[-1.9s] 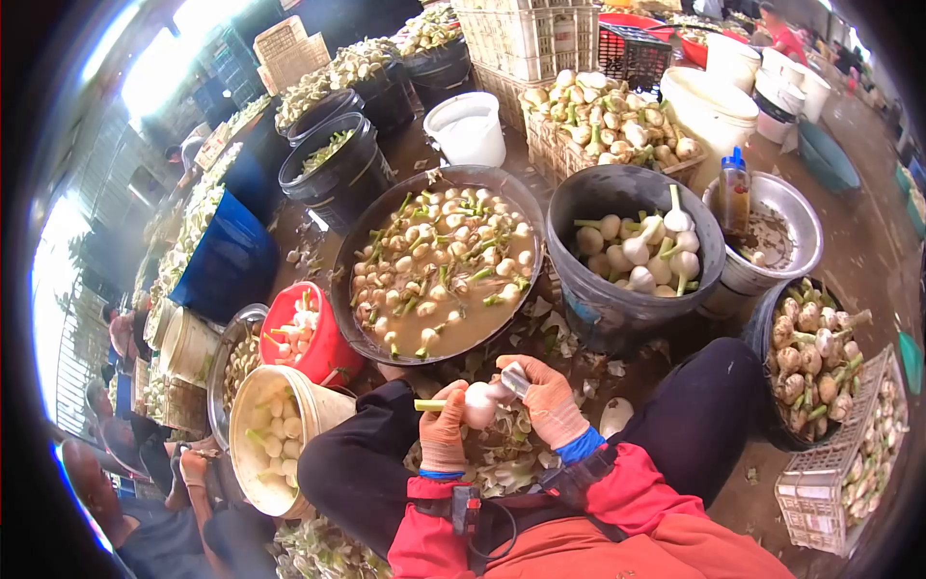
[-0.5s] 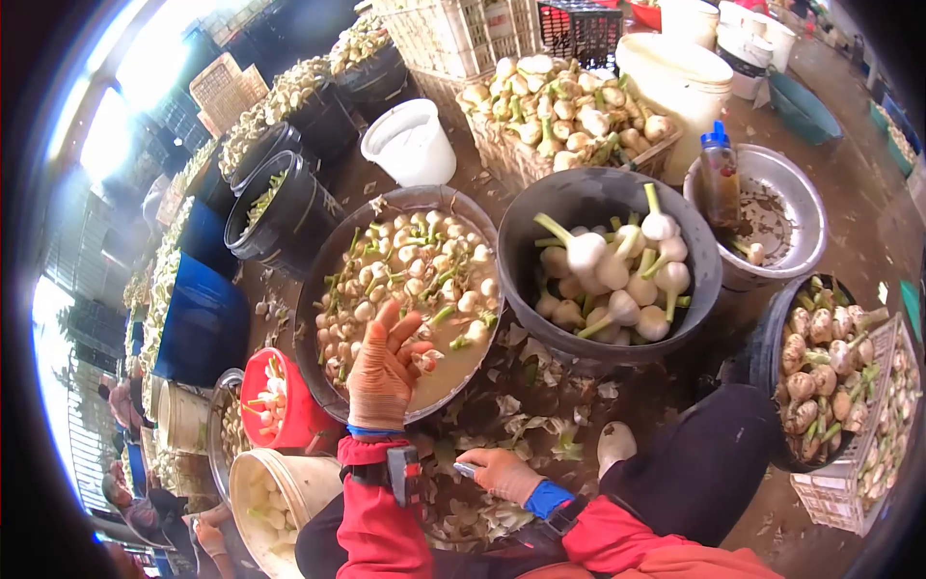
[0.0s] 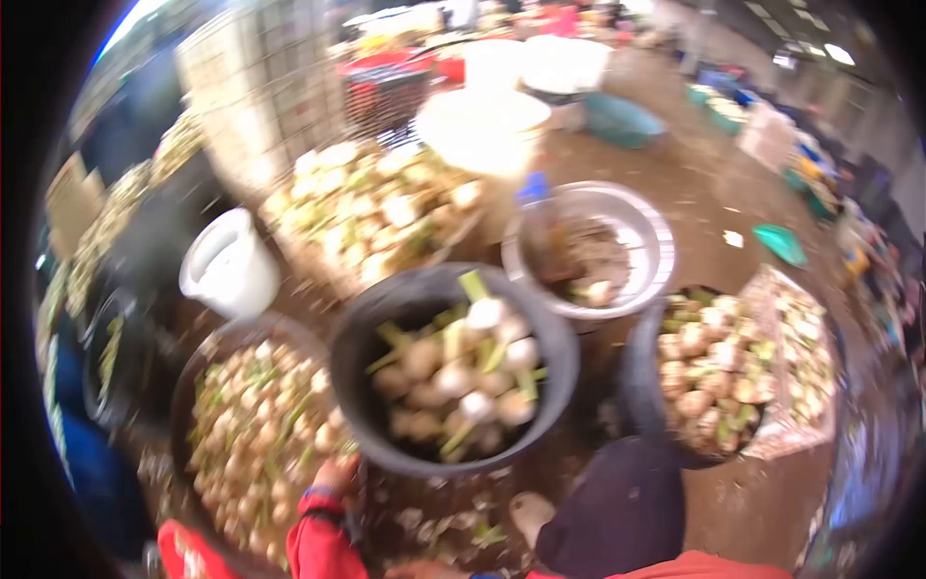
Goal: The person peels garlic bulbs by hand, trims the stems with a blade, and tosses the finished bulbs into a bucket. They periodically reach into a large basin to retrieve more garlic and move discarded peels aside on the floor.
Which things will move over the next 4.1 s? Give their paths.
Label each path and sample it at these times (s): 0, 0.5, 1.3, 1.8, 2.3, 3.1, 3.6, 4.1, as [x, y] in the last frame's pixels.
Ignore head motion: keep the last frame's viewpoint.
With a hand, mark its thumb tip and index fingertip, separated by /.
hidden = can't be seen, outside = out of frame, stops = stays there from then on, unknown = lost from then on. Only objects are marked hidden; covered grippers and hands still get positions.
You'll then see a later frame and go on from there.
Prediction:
garlic bulb with green stem: hidden [352, 558] outside outside outside outside outside outside
left hand: [351, 472]/[348, 454] [370, 573]/[342, 547] outside outside outside outside outside outside
right hand: [402, 577]/[388, 566] [395, 574]/[390, 569] outside outside outside outside outside outside

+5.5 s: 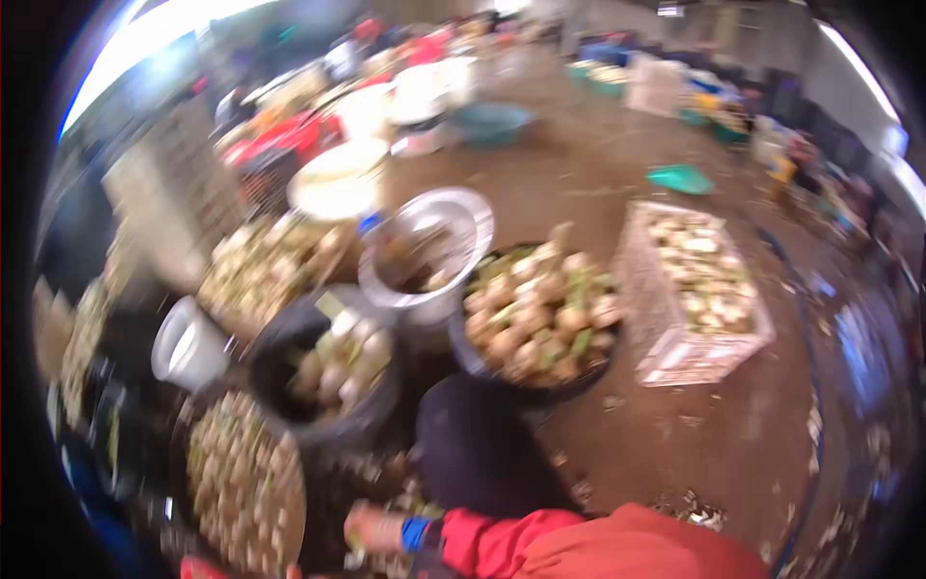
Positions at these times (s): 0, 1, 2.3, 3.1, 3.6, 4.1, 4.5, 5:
small metal knife: hidden [323, 537] [334, 553] [335, 548] [327, 546] [328, 555] [338, 577] [333, 555]
garlic bulb with green stem: hidden [320, 578] outside hidden hidden hidden hidden hidden
small garlic bulb: hidden hidden hidden hidden [317, 559] [314, 568] outside [317, 567]
left hand: outside/[299, 565] [297, 577]/[307, 573] outside [307, 517]/[299, 518] [330, 561]/[304, 546] outside/[294, 568] outside/[297, 568] [314, 564]/[308, 561]
right hand: [358, 541]/[354, 541] [318, 538]/[301, 523] [335, 554]/[323, 553] [331, 548]/[325, 543] [320, 544]/[312, 532] [329, 555]/[303, 547] outside/[326, 574] outside

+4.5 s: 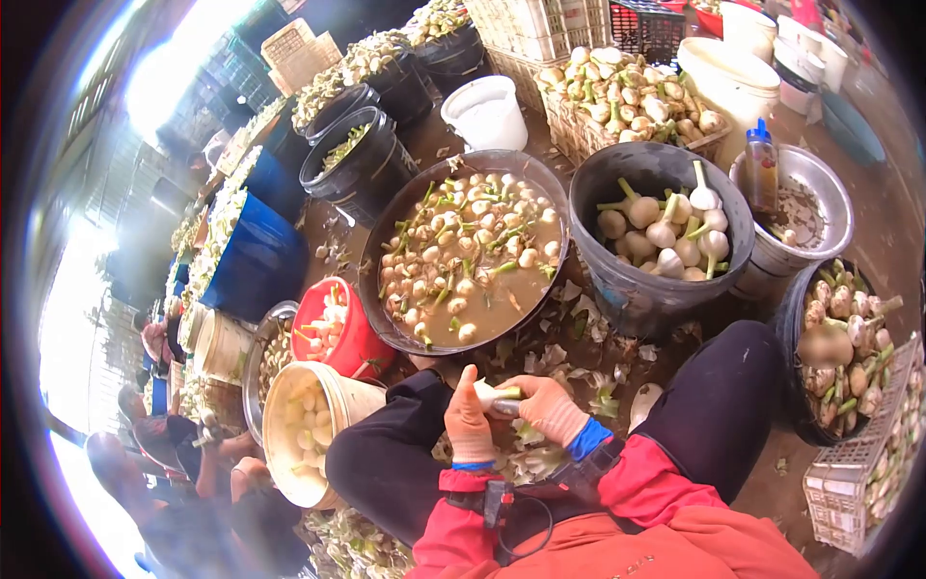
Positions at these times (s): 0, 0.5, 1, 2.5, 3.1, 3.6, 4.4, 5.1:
small metal knife: [505, 407] [528, 387] [551, 365] [519, 373] [541, 347] [547, 363] [539, 373] [530, 386]
small garlic bulb: [486, 395] [494, 382] [469, 386] hidden hidden hidden hidden hidden
garlic bulb with short stem: hidden hidden hidden hidden [528, 326] [556, 332] [596, 341] [531, 355]
left hand: [469, 386]/[472, 368] [498, 379]/[490, 370] [439, 380]/[462, 375] [474, 330]/[466, 316] [497, 327]/[480, 302] [540, 385]/[540, 379] [554, 373]/[550, 360] [524, 399]/[485, 366]
right hand: [502, 408]/[496, 394] [506, 418]/[495, 407] [534, 371]/[538, 352] [511, 373]/[507, 374] [534, 348]/[534, 332] [549, 365]/[548, 350] [603, 342]/[604, 342] [520, 384]/[519, 348]

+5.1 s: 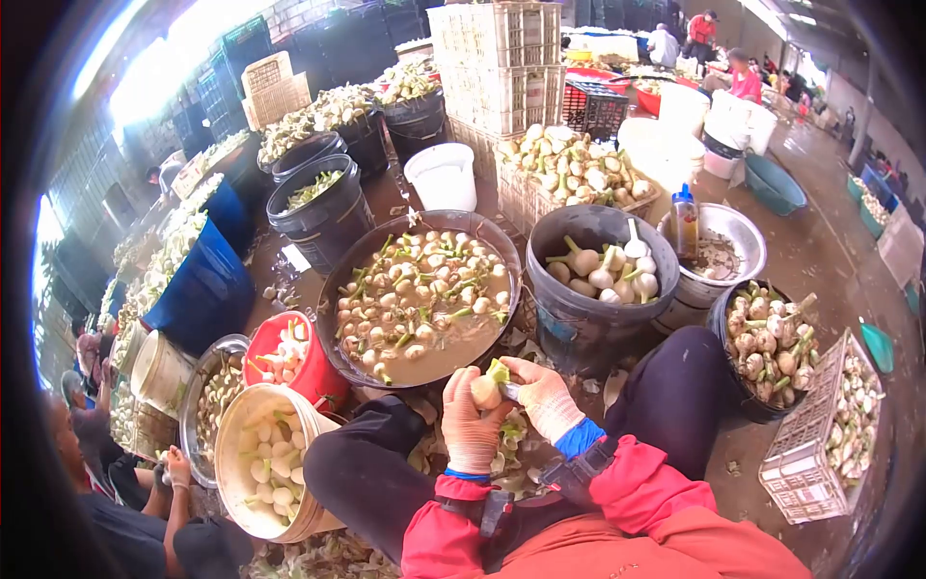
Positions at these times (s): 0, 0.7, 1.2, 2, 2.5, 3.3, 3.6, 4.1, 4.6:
small metal knife: [511, 391] [527, 391] [522, 391] [515, 391] [530, 391] [513, 391] [515, 384] [528, 387] [523, 386]
garlic bulb with short stem: [486, 391] [481, 397] [440, 391] [484, 409] [489, 416] [455, 392] [471, 399] [472, 374] hidden
left hand: [508, 401]/[473, 371] [501, 396]/[496, 375] [423, 384]/[458, 377] [477, 388]/[498, 388] [489, 405]/[495, 368] [466, 395]/[460, 365] [487, 402]/[474, 372] [483, 359]/[489, 348] [485, 306]/[496, 295]
right hand: [503, 388]/[498, 360] [524, 391]/[513, 366] [520, 434]/[496, 427] [510, 391]/[502, 371] [533, 387]/[527, 371] [518, 393]/[509, 375] [512, 381]/[507, 360] [524, 385]/[520, 372] [520, 383]/[517, 375]

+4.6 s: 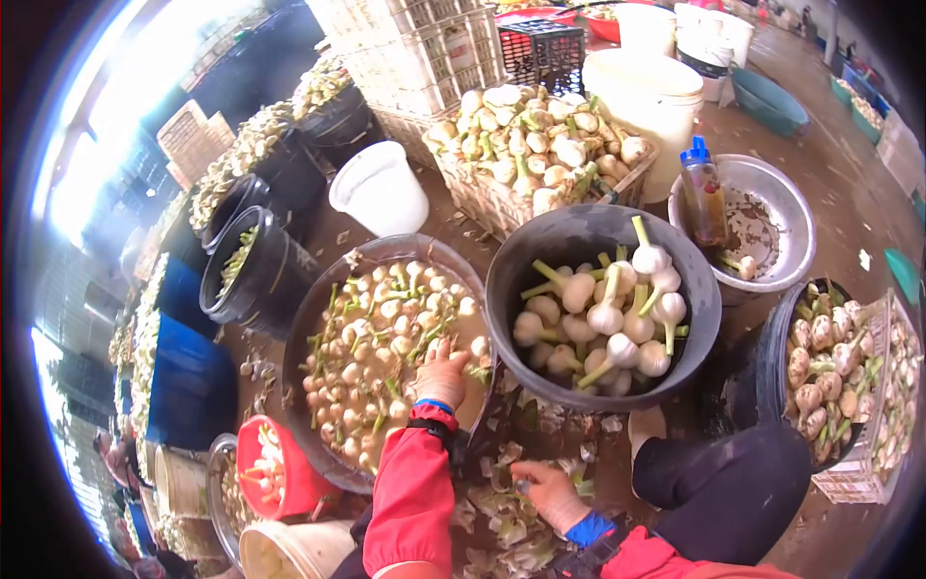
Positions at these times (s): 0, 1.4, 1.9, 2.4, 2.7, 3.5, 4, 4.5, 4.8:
small metal knife: [522, 483] [509, 520] [493, 547] [500, 535] [505, 527] [489, 536] [510, 497] [530, 491] [503, 522]
garlic bulb with green stem: hidden [477, 512] [460, 522] [471, 495] [468, 509] [466, 513] [482, 531] [471, 527] [450, 524]
left hand: [457, 375]/[468, 354] [461, 545]/[460, 515] [409, 547]/[438, 517] [474, 543]/[443, 505] [452, 533]/[452, 515] [429, 532]/[445, 524] [472, 550]/[469, 526] [434, 535]/[456, 525] [414, 529]/[446, 516]
right hand: [517, 483]/[513, 469] [506, 524]/[486, 508] [489, 552]/[478, 536] [489, 553]/[480, 538] [493, 528]/[489, 517] [488, 535]/[476, 512] [507, 506]/[496, 489] [525, 490]/[519, 467] [503, 518]/[490, 501]

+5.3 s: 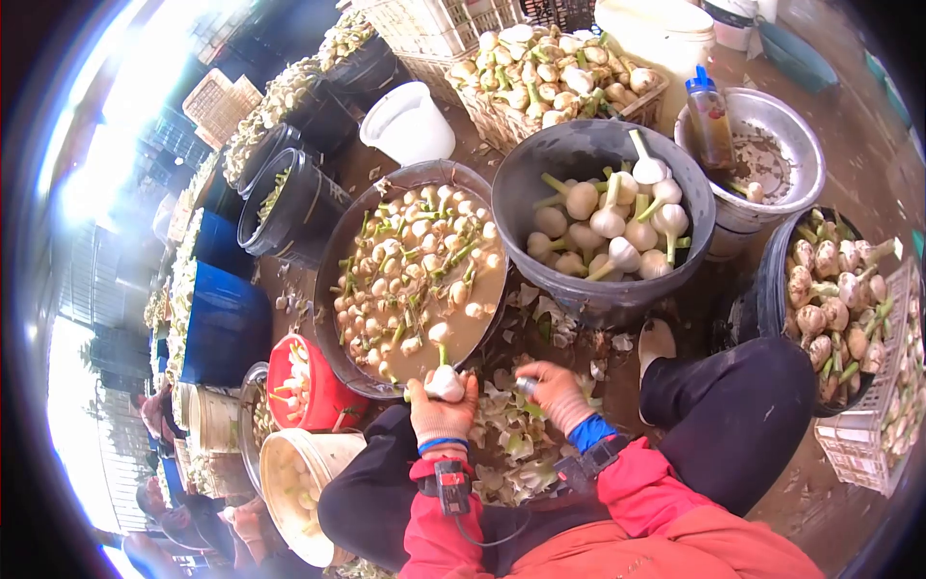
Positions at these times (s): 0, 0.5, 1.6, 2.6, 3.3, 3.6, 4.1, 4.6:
small metal knife: [525, 384] [507, 407] [501, 407] [488, 415] [506, 401] [505, 401] hidden hidden
garlic bulb with green stem: [444, 384] [582, 170] stops
garlic bulb with thick stem: [440, 333] [439, 328] [471, 416] [475, 438] [472, 414] [480, 445] [437, 410] [481, 279]
left hand: [406, 380]/[434, 369] [445, 321]/[433, 306] [499, 423]/[445, 398] [433, 412]/[447, 393] [438, 406]/[445, 394] [466, 422]/[469, 425] [404, 414]/[419, 412] [421, 313]/[440, 291]
right hand: [523, 384]/[517, 375] [514, 409]/[499, 397] [492, 406]/[485, 379] [480, 414]/[471, 399] [495, 394]/[484, 381] [495, 404]/[484, 384] [515, 383]/[498, 346] [515, 452]/[491, 443]

